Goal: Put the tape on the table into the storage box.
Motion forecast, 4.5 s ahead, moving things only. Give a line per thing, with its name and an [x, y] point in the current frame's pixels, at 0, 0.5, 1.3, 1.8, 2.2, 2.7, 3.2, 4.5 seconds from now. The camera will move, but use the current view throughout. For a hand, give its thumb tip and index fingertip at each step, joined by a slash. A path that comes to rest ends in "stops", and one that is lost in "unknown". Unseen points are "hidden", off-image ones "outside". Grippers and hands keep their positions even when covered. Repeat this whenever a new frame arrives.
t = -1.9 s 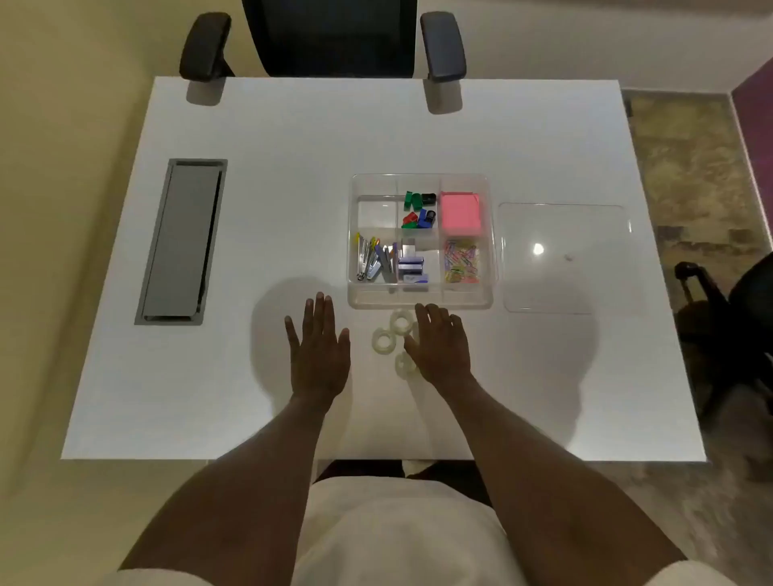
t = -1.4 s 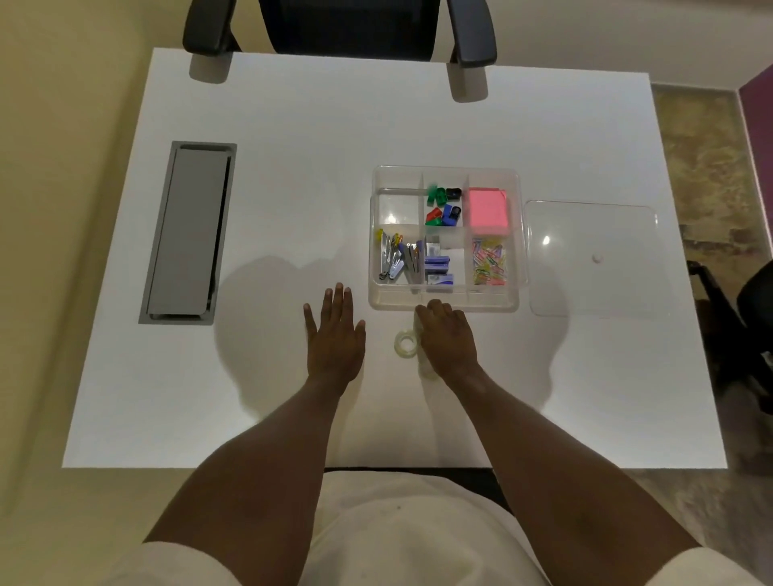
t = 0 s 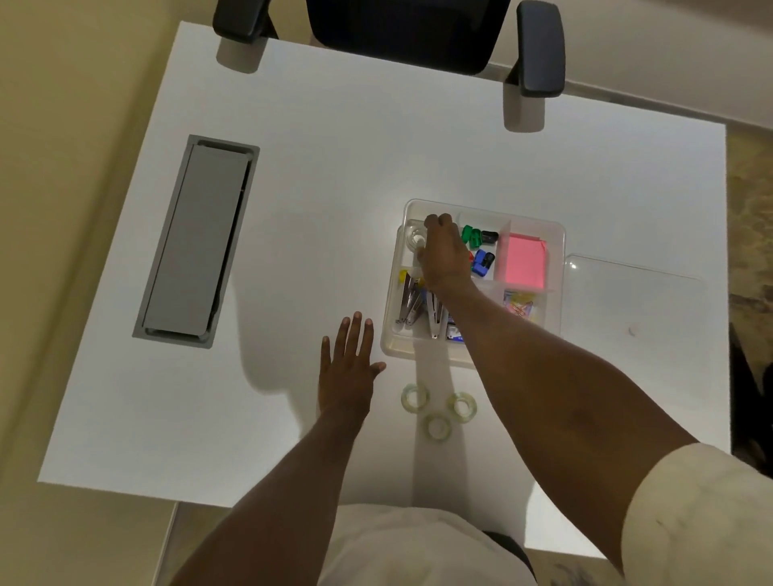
clear tape roll: [461, 407] [461, 407] [464, 411] [460, 338] [438, 246] [428, 245] [435, 243] [435, 243]
clear tape roll: [414, 398] [414, 398] [414, 398] [414, 398] [414, 398] [414, 398] [414, 398] [413, 331]
right hand: [435, 250]/[432, 231] [442, 339]/[447, 326] [471, 430]/[461, 403] [452, 350]/[460, 319] [438, 259]/[440, 232] [446, 249]/[438, 228] [446, 307]/[442, 292] [409, 355]/[417, 320]

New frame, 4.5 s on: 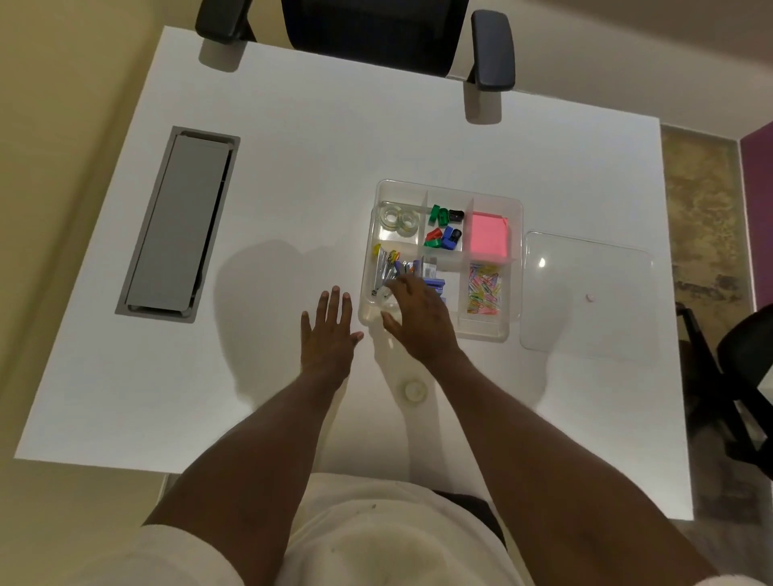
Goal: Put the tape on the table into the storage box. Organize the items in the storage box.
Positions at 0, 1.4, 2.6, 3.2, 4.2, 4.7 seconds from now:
clear tape roll: [386, 296] [390, 227] [390, 228] [390, 228] [390, 228] hidden
clear tape roll: [414, 391] [414, 391] [415, 391] [433, 272] [404, 224] hidden
left hand: [361, 331]/[344, 293] [359, 330]/[342, 292] [359, 333]/[344, 295] [359, 333]/[344, 294] [351, 321]/[341, 289] [385, 236]/[385, 209]
right hand: [384, 317]/[390, 284] [398, 242]/[403, 227] [418, 401]/[408, 374] [426, 287]/[430, 254] [409, 232]/[415, 213] [419, 233]/[417, 216]

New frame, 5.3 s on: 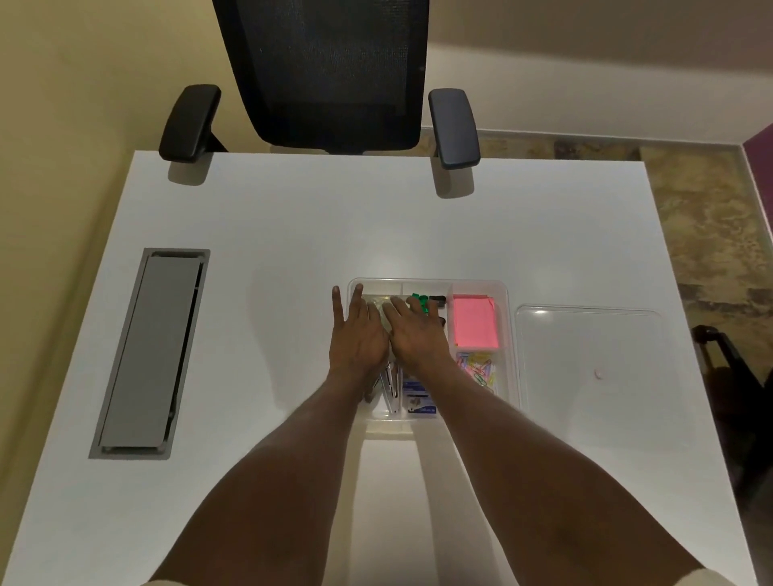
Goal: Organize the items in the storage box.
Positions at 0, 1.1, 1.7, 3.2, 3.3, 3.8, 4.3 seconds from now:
left hand: [388, 327]/[374, 303] [399, 332]/[379, 297] [391, 330]/[379, 295] [375, 332]/[372, 333] [375, 332]/[373, 333] [373, 332]/[369, 322] [370, 375]/[360, 349]
right hand: [388, 332]/[389, 304] [381, 330]/[384, 301] [390, 339]/[392, 305] [388, 350]/[391, 338] [388, 352]/[391, 340] [383, 363]/[389, 335] [416, 389]/[425, 367]

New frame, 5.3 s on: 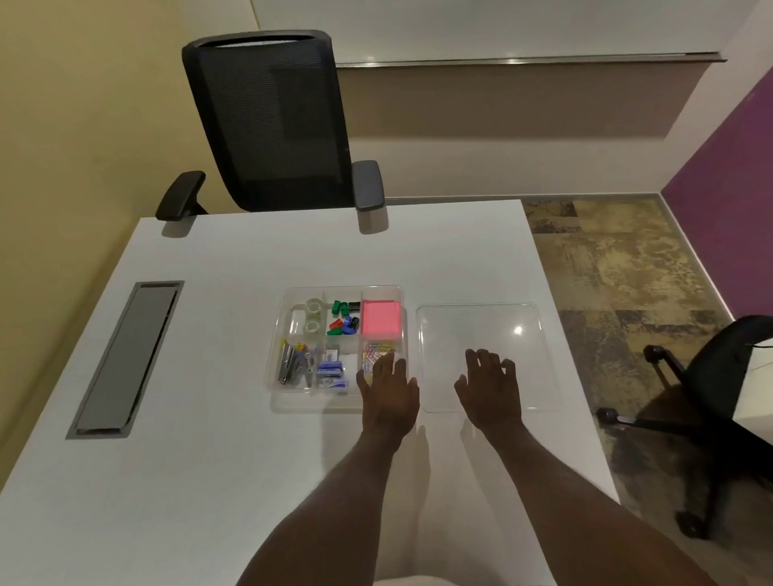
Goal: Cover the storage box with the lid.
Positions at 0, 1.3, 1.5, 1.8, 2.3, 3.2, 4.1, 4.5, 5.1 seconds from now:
clear plastic lid: [482, 354] [488, 350] [493, 356] [497, 339] [441, 298] [312, 300] [320, 328] [331, 329] [333, 330]
left hand: [411, 377]/[401, 359] [446, 359]/[422, 339] [445, 354]/[422, 337] [436, 334]/[416, 322] [355, 295]/[353, 284] [220, 292]/[231, 294] [260, 331]/[255, 325] [270, 332]/[266, 330] [274, 333]/[270, 332]
right hand: [469, 381]/[476, 359] [538, 352]/[551, 351] [551, 356]/[560, 355] [562, 342]/[564, 341] [514, 294]/[516, 292] [403, 279]/[408, 287] [396, 322]/[403, 319] [399, 322]/[404, 322] [401, 325]/[405, 325]

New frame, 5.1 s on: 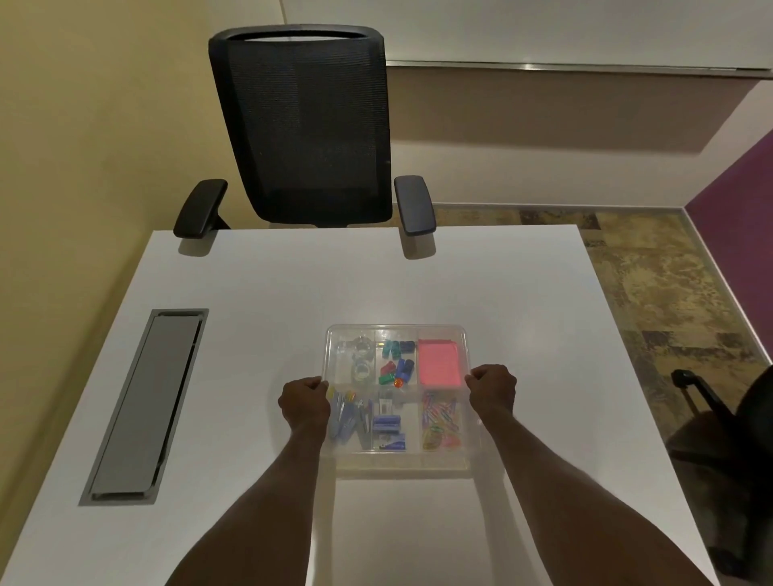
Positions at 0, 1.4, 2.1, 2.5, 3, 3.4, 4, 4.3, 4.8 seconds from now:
left hand: [325, 385]/[319, 382] [415, 350]/[402, 317] [356, 350]/[335, 323] [355, 396]/[338, 369] [355, 399]/[337, 373] [357, 401]/[338, 374] [357, 400]/[339, 371] [357, 398]/[340, 366] [406, 443]/[388, 395]
right hand: [471, 379]/[473, 377] [436, 358]/[445, 324] [436, 359]/[444, 325] [436, 362]/[442, 327] [435, 362]/[442, 328] [448, 401]/[459, 372] [449, 405]/[460, 377] [448, 406]/[457, 380] [396, 451]/[409, 404]

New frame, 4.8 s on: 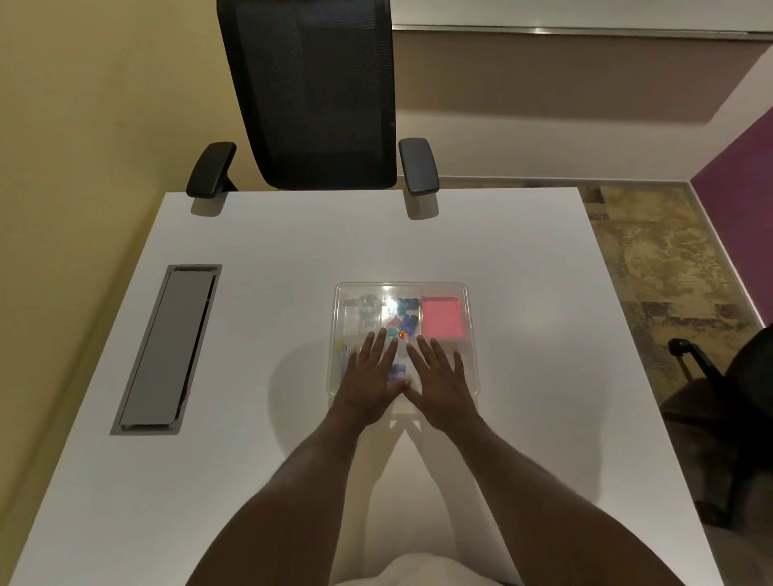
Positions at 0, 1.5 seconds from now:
clear plastic lid: [402, 336] [409, 272]
clear compartment storage box: [402, 346] [410, 288]
left hand: [408, 375]/[392, 335] [399, 322]/[392, 286]
right hand: [399, 383]/[412, 344] [412, 320]/[416, 288]

